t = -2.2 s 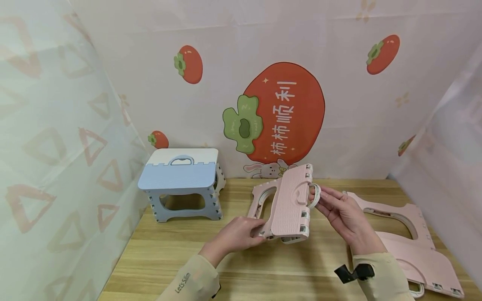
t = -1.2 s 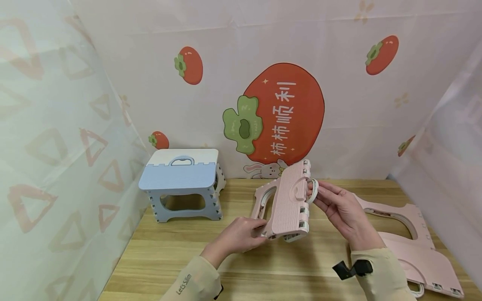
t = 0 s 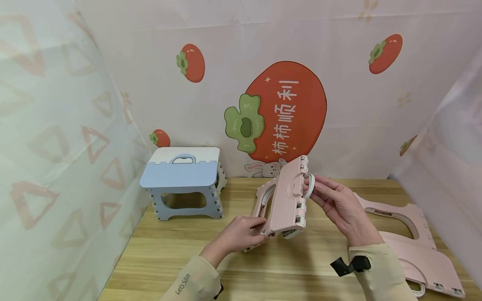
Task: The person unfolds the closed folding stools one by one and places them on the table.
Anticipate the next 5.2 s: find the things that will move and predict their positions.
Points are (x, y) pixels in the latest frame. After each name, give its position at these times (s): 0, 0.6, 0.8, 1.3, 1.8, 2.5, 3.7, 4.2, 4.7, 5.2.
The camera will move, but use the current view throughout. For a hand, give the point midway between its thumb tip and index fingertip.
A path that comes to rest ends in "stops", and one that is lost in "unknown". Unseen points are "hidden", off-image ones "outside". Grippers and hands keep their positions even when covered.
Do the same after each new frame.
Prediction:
left hand: (265, 231) (265, 231) (266, 231) (268, 232) (269, 232) (272, 234) (281, 238) stops
right hand: (309, 181) (309, 180) (308, 179) (309, 178) (306, 175) (302, 172) (292, 169) (290, 169) (300, 169) (309, 186)

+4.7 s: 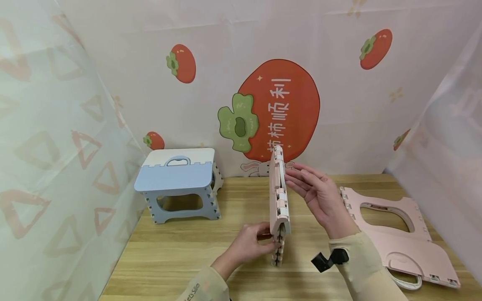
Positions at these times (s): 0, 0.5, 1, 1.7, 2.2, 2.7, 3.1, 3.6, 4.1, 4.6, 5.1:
right hand: (294, 167) (304, 183) (299, 206) (288, 225) (283, 233) (279, 238) stops

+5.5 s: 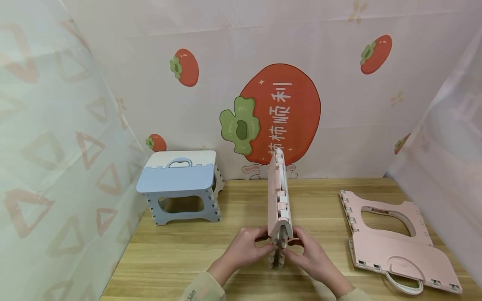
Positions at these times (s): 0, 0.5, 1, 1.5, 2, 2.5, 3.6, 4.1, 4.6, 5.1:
left hand: (275, 239) (272, 238) (271, 238) (270, 238) (269, 238) (267, 238) (265, 240) (263, 241) stops
right hand: (278, 242) (279, 243) (281, 243) (283, 243) (284, 243) stops

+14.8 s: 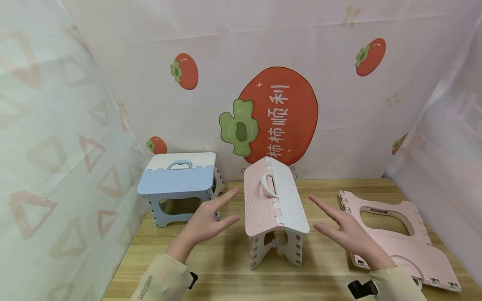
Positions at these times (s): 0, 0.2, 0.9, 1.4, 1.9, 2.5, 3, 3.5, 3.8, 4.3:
left hand: (234, 205) (242, 200) (263, 196) (264, 198) (263, 199) (262, 201) (262, 203) stops
right hand: (311, 210) (304, 205) (286, 199) (283, 200) (283, 200) (283, 201) (283, 202) stops

